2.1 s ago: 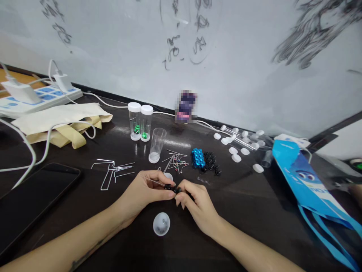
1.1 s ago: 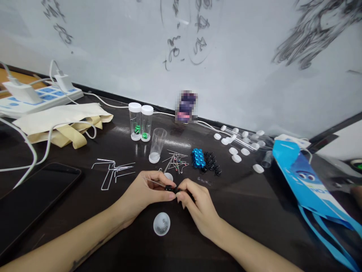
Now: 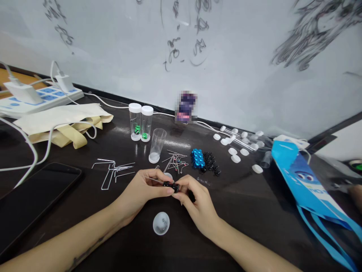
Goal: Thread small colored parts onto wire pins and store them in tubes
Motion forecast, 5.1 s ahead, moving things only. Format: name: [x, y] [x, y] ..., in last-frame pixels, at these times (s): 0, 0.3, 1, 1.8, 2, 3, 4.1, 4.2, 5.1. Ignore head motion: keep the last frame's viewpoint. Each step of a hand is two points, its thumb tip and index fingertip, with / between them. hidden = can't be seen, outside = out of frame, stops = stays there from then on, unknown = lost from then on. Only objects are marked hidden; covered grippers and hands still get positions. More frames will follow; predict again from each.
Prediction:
right hand: [176, 191]/[176, 194] [177, 189]/[177, 201] [175, 192]/[176, 197] [176, 192]/[176, 190] [177, 190]/[178, 196] [174, 192]/[178, 196] [174, 193]/[176, 196] [174, 193]/[177, 199] [174, 193]/[178, 203]

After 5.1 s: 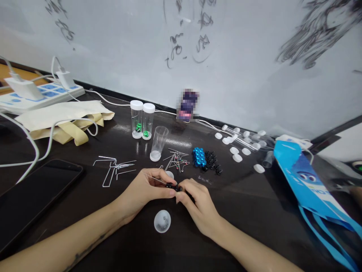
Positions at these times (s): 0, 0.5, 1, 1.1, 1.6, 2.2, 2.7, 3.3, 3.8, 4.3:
right hand: [176, 192]/[180, 202] [180, 188]/[178, 192] [178, 190]/[178, 192] [179, 189]/[179, 196] [178, 189]/[178, 198] [178, 189]/[179, 199] [180, 188]/[180, 203] [177, 190]/[179, 193] [182, 185]/[178, 196] [177, 189]/[178, 196]

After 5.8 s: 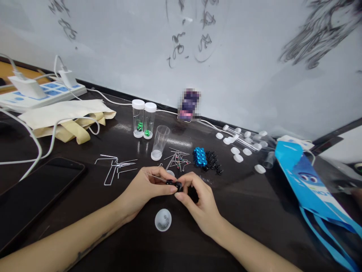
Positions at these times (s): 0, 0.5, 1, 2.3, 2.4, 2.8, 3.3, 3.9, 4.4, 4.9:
right hand: [178, 190]/[178, 186] [178, 189]/[181, 195] [179, 188]/[179, 199] [178, 190]/[180, 194] stops

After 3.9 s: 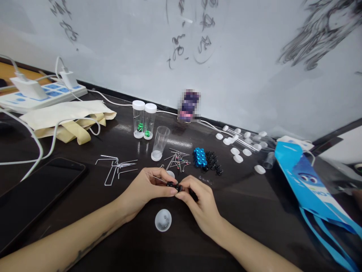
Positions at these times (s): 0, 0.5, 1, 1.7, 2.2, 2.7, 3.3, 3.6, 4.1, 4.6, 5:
right hand: [178, 192]/[179, 196] [178, 193]/[178, 194] [177, 193]/[179, 195] [177, 193]/[178, 194] [177, 192]/[179, 197] [177, 193]/[177, 190] [179, 191]/[180, 188] [181, 186]/[178, 195] [182, 186]/[178, 193] [178, 191]/[179, 189] [177, 196]/[177, 195]

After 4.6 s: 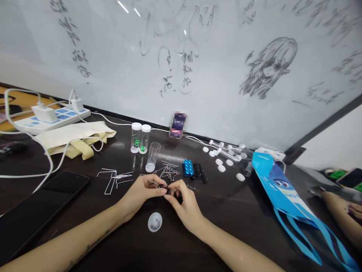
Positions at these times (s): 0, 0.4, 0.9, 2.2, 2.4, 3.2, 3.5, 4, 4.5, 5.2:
left hand: [168, 191]/[166, 187] [170, 192]/[165, 193] [169, 198]/[161, 194] [171, 195]/[162, 191] [170, 191]/[161, 189] [171, 194]/[163, 190] [171, 197]/[163, 190] [168, 187]/[166, 190] [168, 187]/[163, 193] [172, 192]/[164, 194]
right hand: [167, 195]/[168, 193] [166, 199]/[166, 197] [163, 202]/[166, 196] [169, 192]/[168, 200] [173, 185]/[166, 198] [172, 189]/[167, 201] [172, 189]/[168, 202] [174, 188]/[171, 199] [167, 196]/[170, 193] [168, 195]/[167, 205]

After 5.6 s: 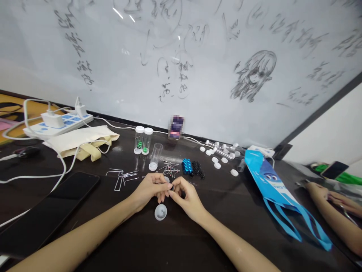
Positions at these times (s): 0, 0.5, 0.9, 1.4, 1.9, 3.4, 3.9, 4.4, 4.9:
right hand: [169, 191]/[171, 190] [170, 190]/[172, 191] [169, 190]/[172, 191] [169, 191]/[173, 187] [170, 191]/[171, 183] [171, 188]/[172, 195] stops

